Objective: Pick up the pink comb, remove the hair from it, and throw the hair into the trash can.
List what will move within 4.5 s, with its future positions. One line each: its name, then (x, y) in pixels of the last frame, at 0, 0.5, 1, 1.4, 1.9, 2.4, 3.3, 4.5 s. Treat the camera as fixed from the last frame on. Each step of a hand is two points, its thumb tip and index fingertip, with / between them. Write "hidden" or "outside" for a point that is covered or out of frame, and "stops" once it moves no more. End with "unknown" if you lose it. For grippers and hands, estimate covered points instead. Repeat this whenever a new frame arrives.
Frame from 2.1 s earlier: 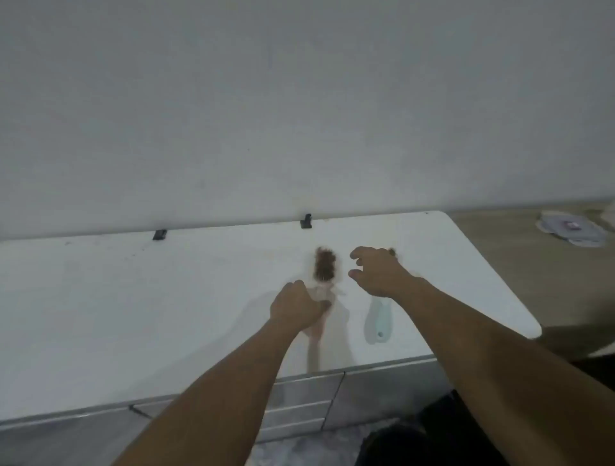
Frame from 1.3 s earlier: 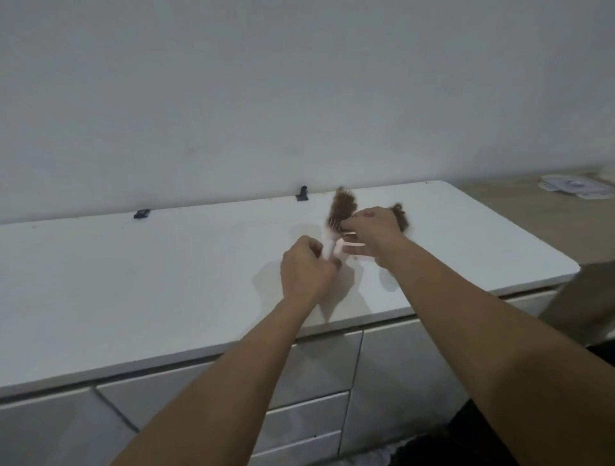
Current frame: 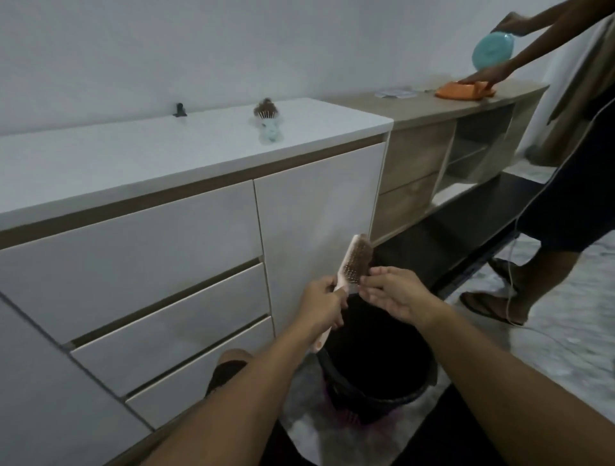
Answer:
pink comb: (342, 286) (344, 327) (348, 341) (351, 344) (342, 345) (341, 346) (344, 344) (353, 347)
brown hair clump: (360, 258) (359, 301) (362, 314) (364, 313) (355, 315) (356, 315) (363, 314) (376, 325)
left hand: (342, 289)/(348, 296) (346, 330)/(350, 332) (351, 341)/(354, 347) (355, 345)/(359, 347) (346, 346)/(349, 347) (346, 349)/(347, 343) (347, 348)/(347, 340) (355, 353)/(358, 344)
right hand: (358, 281)/(363, 270) (359, 325)/(367, 315) (376, 327)/(378, 319) (362, 330)/(367, 318) (358, 326)/(367, 308) (357, 327)/(364, 321) (372, 326)/(373, 320) (372, 319)/(372, 309)

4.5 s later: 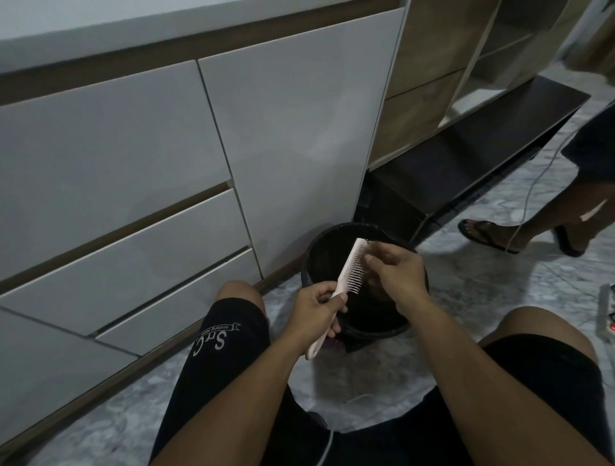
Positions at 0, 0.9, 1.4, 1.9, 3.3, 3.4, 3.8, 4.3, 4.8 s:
pink comb: (341, 288) (335, 255) (339, 254) (341, 249) (340, 248) (324, 238) (328, 257) (347, 275) (356, 287)
brown hair clump: (370, 264) (380, 242) (376, 251) (376, 259) (365, 275) (360, 286) hidden hidden hidden
left hand: (343, 295)/(347, 285) (339, 256)/(343, 253) (342, 254)/(347, 254) (345, 248)/(346, 247) (340, 249)/(343, 252) (325, 237)/(328, 242) (331, 259)/(330, 257) (350, 281)/(353, 262) (358, 300)/(360, 269)
right hand: (366, 257)/(367, 245) (388, 225)/(387, 220) (375, 236)/(372, 230) (371, 237)/(373, 233) (361, 256)/(352, 258) (366, 261)/(357, 266) (365, 265)/(361, 263) (361, 259)/(361, 264) (382, 260)/(382, 252)

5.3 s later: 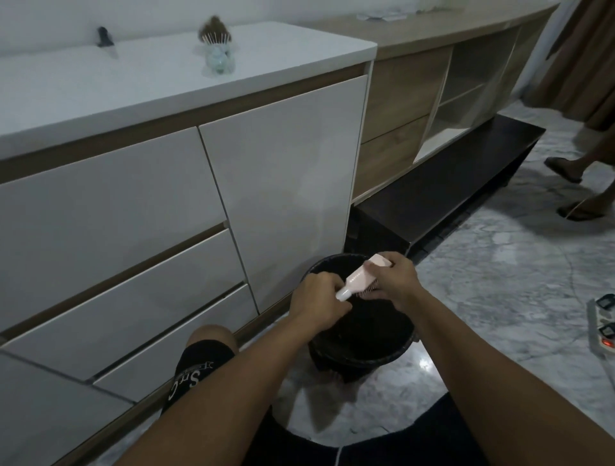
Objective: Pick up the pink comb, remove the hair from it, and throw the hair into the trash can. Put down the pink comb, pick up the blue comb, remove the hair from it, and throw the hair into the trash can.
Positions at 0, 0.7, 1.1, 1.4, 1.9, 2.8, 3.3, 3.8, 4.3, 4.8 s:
pink comb: (347, 291) (345, 308) (343, 307) (346, 303) (332, 289) (303, 186) (165, 44) (113, 48) (111, 59) (108, 68)
left hand: (348, 303)/(344, 289) (349, 319)/(340, 311) (337, 309)/(340, 312) (343, 309)/(344, 309) (332, 301)/(335, 290) (290, 207)/(299, 189) (155, 64)/(143, 69) (100, 57)/(97, 60) (122, 26)/(110, 17) (227, 37)/(211, 58)
right hand: (364, 264)/(374, 257) (370, 270)/(366, 282) (354, 292)/(364, 269) (381, 272)/(370, 273) (345, 265)/(358, 257) (333, 148)/(348, 144) (182, 24)/outside (141, 45)/(126, 39) (194, 15)/(180, 13) (246, 37)/(235, 28)

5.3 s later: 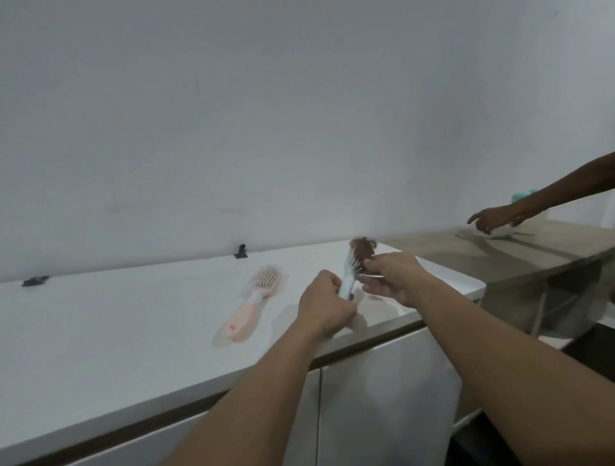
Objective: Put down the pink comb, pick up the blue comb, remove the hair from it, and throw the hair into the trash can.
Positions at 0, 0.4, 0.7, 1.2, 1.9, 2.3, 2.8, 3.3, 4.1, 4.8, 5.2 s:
light blue comb: (348, 283) (390, 318) (443, 371) outside outside outside outside outside outside outside outside
brown hair clump: (362, 250) (427, 267) (471, 317) (499, 441) outside outside outside outside outside outside outside
left hand: (356, 306)/(344, 288) (391, 366)/(393, 322) (483, 387)/(456, 371) outside outside outside outside outside outside outside outside
right hand: (363, 267)/(363, 266) (424, 298)/(417, 284) (475, 358)/(461, 345) outside/(521, 445) outside outside outside outside outside outside outside

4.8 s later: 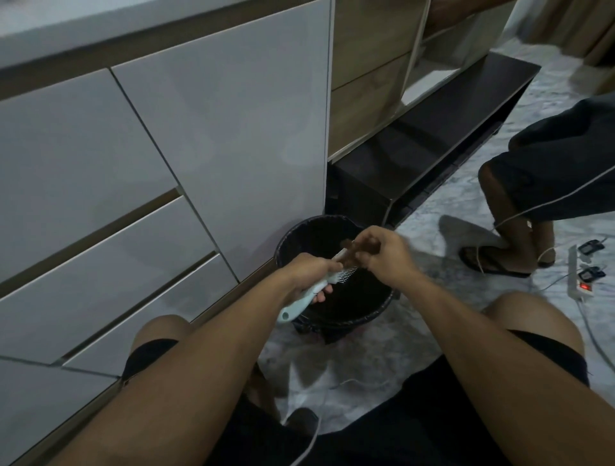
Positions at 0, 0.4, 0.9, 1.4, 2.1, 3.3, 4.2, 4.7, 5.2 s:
light blue comb: (320, 284) (318, 282) (322, 278) (314, 274) (321, 272) (326, 269) (330, 270) (293, 262) (303, 265)
brown hair clump: (354, 255) (353, 253) (360, 246) (376, 239) (349, 248) (356, 249) (363, 245) (368, 249) (338, 289)
left hand: (339, 265)/(336, 277) (327, 268)/(332, 279) (332, 264)/(335, 274) (318, 263)/(320, 271) (325, 263)/(332, 262) (325, 261)/(334, 265) (324, 276)/(332, 267) (289, 267)/(289, 267) (301, 266)/(303, 266)
right hand: (359, 257)/(353, 247) (338, 263)/(338, 254) (351, 256)/(350, 237) (377, 242)/(377, 240) (343, 246)/(340, 234) (349, 258)/(353, 248) (355, 242)/(359, 235) (369, 249)/(373, 243) (358, 243)/(362, 241)

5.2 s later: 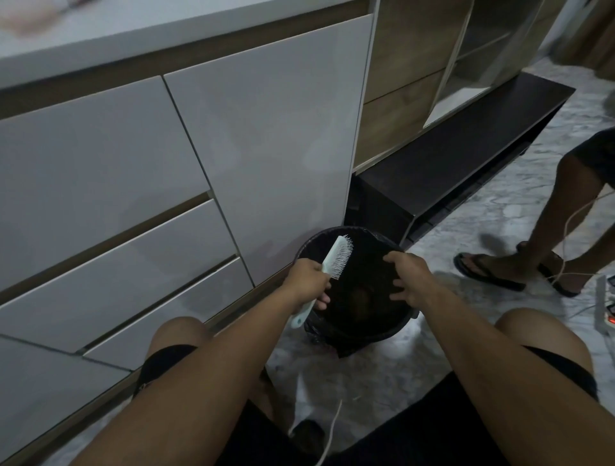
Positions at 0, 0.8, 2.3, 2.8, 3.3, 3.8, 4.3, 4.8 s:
light blue comb: (325, 277) (358, 284) (351, 269) (358, 275) (347, 264) (334, 204) outside outside
left hand: (324, 277)/(325, 277) (350, 300)/(366, 282) (353, 275)/(354, 280) (351, 282)/(354, 273) (342, 273)/(342, 268) (328, 228)/(309, 216) (204, 30)/(188, 6) outside
right hand: (382, 258)/(386, 257) (366, 264)/(383, 251) (359, 272)/(375, 237) (381, 245)/(389, 241) (408, 243)/(407, 247) (355, 175)/(361, 160) outside outside

